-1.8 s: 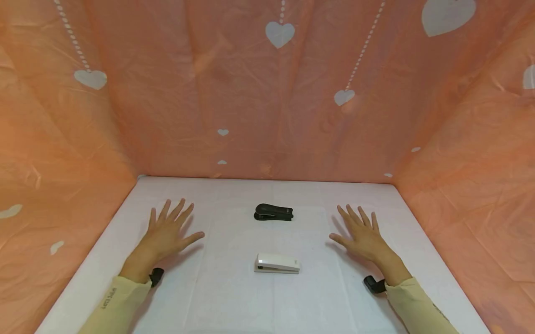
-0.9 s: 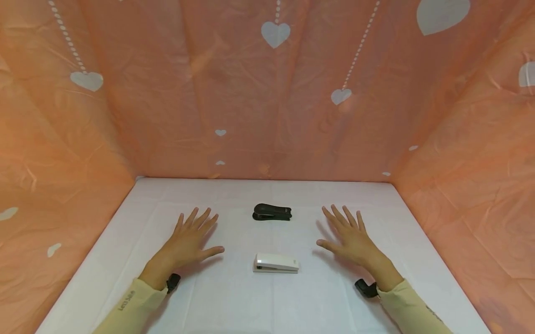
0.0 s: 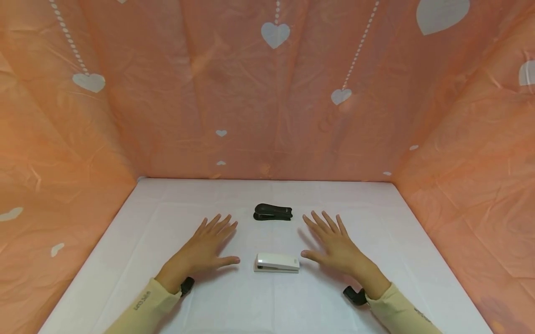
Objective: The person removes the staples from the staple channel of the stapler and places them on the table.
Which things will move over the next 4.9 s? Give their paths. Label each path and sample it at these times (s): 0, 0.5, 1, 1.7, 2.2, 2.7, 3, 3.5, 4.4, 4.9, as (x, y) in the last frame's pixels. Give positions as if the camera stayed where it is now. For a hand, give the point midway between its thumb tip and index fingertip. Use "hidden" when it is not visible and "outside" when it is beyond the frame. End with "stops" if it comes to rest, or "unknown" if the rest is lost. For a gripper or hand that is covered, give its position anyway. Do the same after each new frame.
left hand: (234, 242) (242, 248) (249, 252) (255, 258) (253, 263) stops
right hand: (299, 235) (291, 243) (283, 249) (271, 258) (266, 262) (263, 263) (263, 264) (263, 264) (265, 262) (273, 258)

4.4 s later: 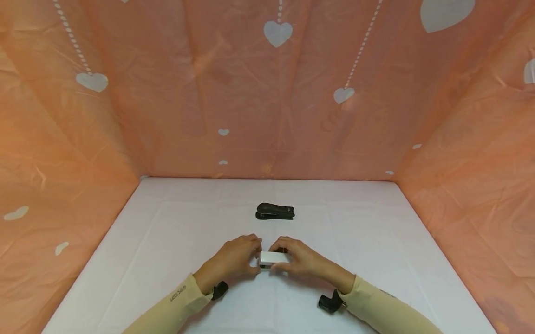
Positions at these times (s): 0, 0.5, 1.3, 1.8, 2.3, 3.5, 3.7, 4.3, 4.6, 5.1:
white stapler: (278, 260) (280, 261) (284, 263) (289, 262) stops
right hand: (267, 261) (276, 257) (296, 253) (311, 253) (320, 257) (287, 259) (282, 262) (275, 265) stops

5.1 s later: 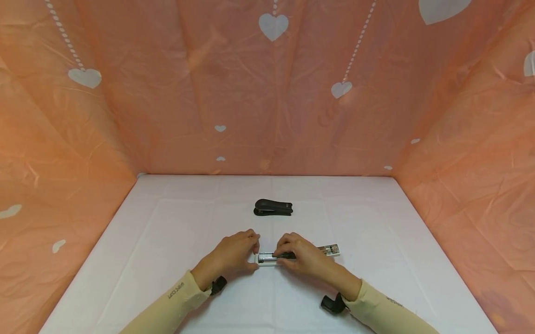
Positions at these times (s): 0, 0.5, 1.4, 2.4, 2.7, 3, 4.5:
silver staple strip: (267, 256) (267, 256) (267, 255) (267, 254) (270, 256) (273, 262) (274, 276)
right hand: (272, 260) (272, 258) (267, 258) (268, 254) (272, 256) (274, 262) (274, 278)

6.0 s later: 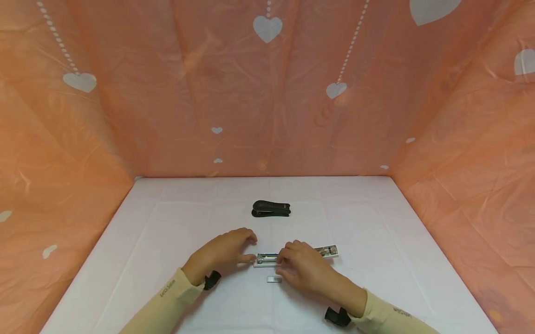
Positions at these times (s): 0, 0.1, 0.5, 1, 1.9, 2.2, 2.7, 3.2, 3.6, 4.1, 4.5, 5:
left hand: (251, 252) (249, 248) (241, 231) (239, 220) (249, 213) stops
right hand: (275, 269) (276, 264) (280, 242) (277, 218) (265, 198) (263, 200) (260, 203) (258, 206) (257, 207) (257, 206) (260, 202) (264, 200)

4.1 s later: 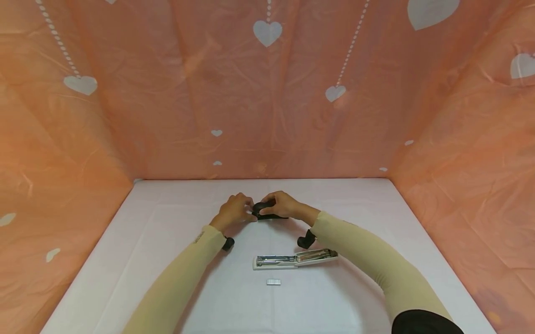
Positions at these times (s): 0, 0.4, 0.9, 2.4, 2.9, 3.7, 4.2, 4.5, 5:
black stapler: (268, 212) (269, 212) (273, 212) (278, 214) (280, 213) stops
right hand: (257, 208) (259, 204) (264, 202) (286, 198) (294, 199) (307, 206) (307, 206) (302, 199) (283, 197)

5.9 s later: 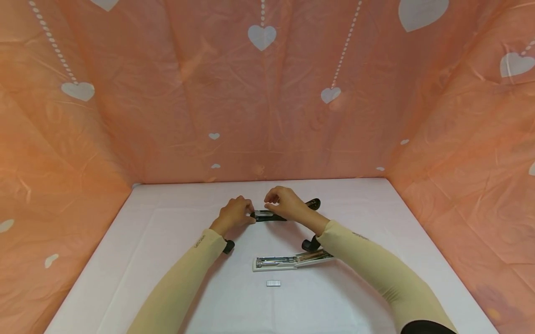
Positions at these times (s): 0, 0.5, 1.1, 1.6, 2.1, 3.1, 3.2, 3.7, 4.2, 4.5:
right hand: (262, 205) (260, 212) (259, 216) (259, 216) (257, 214) (255, 213) (255, 213) (257, 212) (259, 211) (263, 213)

